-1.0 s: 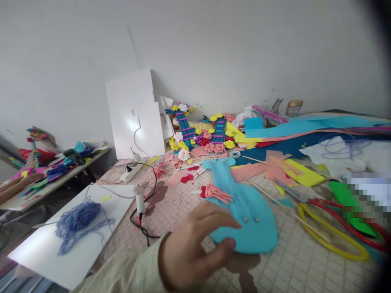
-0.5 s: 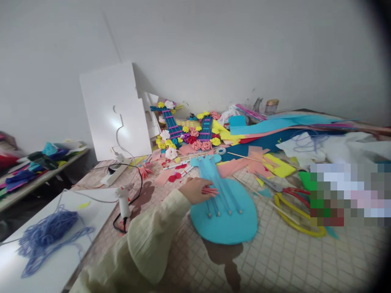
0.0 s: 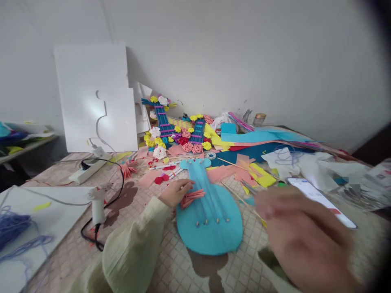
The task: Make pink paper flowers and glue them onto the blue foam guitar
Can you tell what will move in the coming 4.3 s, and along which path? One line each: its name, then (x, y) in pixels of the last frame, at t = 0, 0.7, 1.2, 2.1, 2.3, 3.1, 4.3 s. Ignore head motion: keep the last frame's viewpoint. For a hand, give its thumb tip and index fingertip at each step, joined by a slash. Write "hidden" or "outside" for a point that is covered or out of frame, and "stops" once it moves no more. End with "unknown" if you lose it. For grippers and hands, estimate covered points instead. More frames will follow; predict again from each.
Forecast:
folded pink paper petals: (192, 197) (192, 188) (196, 187) (197, 189) (196, 188) (195, 187) (193, 194)
wooden skewer: (250, 208) hidden hidden (240, 192) (235, 185) (220, 185) (215, 191)
left hand: (192, 183)/(195, 185) (191, 199)/(194, 182) (194, 193)/(195, 187) stops

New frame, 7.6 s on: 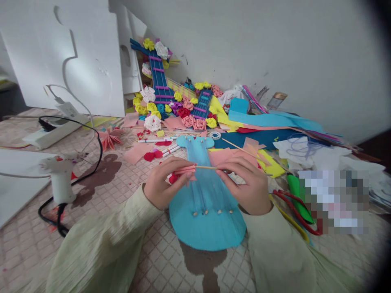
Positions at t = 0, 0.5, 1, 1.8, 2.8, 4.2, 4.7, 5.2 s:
folded pink paper petals: (185, 170) (185, 171) (186, 174) (186, 169) (186, 173) (185, 174) (188, 178) (191, 179)
wooden skewer: (229, 168) (232, 170) (219, 177) (219, 175) (230, 171) (234, 171) (219, 176) (215, 178)
left hand: (191, 174)/(197, 166) (191, 175)/(197, 167) (192, 177)/(198, 172) (189, 176)/(191, 163) (192, 179)/(191, 170) (189, 176)/(193, 165) (193, 181)/(198, 170) (194, 182)/(199, 169)
right hand: (221, 170)/(218, 170) (220, 173)/(217, 173) (214, 180)/(208, 178) (214, 177)/(210, 177) (223, 175)/(220, 173) (222, 173)/(218, 172) (215, 178)/(211, 177) (210, 179)/(206, 179)

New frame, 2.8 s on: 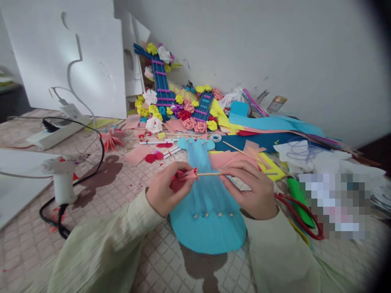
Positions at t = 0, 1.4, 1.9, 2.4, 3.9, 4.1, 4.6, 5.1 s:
folded pink paper petals: (187, 175) (187, 176) (189, 180) (192, 181) (192, 174) (192, 178) (197, 177) (203, 188)
wooden skewer: (231, 173) (235, 174) (220, 178) (216, 181) (249, 168) (258, 173) stops
left hand: (193, 181)/(192, 172) (190, 178)/(194, 167) (194, 184)/(199, 173) (195, 184)/(200, 172) (193, 174)/(191, 162) (193, 173)/(192, 164) (197, 179)/(193, 168) (205, 193)/(202, 182)
right hand: (224, 178)/(220, 175) (223, 175)/(218, 175) (216, 181)/(212, 179) (211, 181)/(207, 181) (233, 166)/(231, 162) (203, 191)/(201, 179) (200, 189)/(198, 179) (213, 183)/(211, 175)

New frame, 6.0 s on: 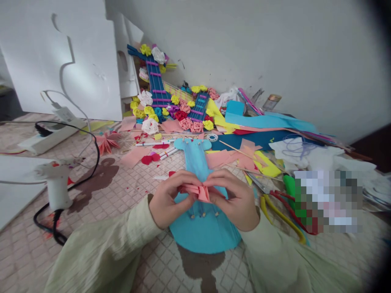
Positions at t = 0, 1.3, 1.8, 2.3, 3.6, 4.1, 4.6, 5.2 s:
folded pink paper petals: (197, 191) (203, 195) (202, 193) (200, 193) (196, 188) (196, 183) (193, 179) (193, 180)
left hand: (196, 196)/(204, 188) (197, 191)/(199, 182) (195, 191)/(202, 184) (195, 190)/(197, 185) (199, 189)/(191, 188) (198, 185)/(193, 181) (194, 181)/(190, 179) (196, 184)/(190, 179)
right hand: (206, 193)/(202, 187) (207, 200)/(204, 196) (205, 198)/(200, 195) (204, 191)/(198, 193) (275, 168)/(266, 161) outside/(371, 174) (191, 178)/(192, 153) (195, 185)/(193, 182)

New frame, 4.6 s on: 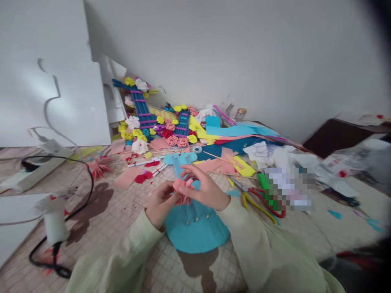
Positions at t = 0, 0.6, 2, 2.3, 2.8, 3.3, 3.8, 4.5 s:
left hand: (184, 191)/(181, 190) (187, 193)/(182, 190) (185, 192)/(179, 193) (184, 191)/(180, 193) (185, 192)/(178, 196) (185, 191)/(175, 198) (186, 191)/(185, 193) (184, 194)/(185, 190)
right hand: (181, 189)/(180, 168) (186, 194)/(184, 192) (187, 191)/(188, 190) (189, 190)/(189, 186) (189, 192)/(188, 188) (189, 189)/(189, 184) (188, 190)/(189, 188) (188, 193)/(189, 192)

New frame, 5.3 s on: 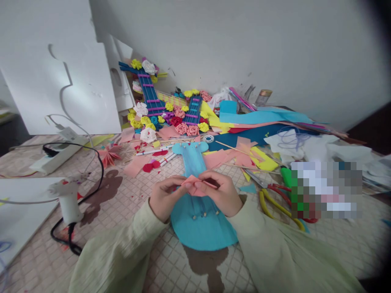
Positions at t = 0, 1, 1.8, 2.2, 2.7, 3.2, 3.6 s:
folded pink paper petals: (195, 186) (195, 187) (196, 186) (196, 187) (196, 188) (193, 186) (190, 193)
wooden skewer: (251, 169) (251, 169) (251, 169) (251, 169) (251, 169) (244, 158) (196, 187)
right hand: (196, 183)/(197, 184) (196, 183)/(195, 185) (197, 183)/(196, 179) (196, 184)/(195, 179) (212, 171)/(209, 169) (236, 156)/(232, 155) (196, 192)/(182, 186)

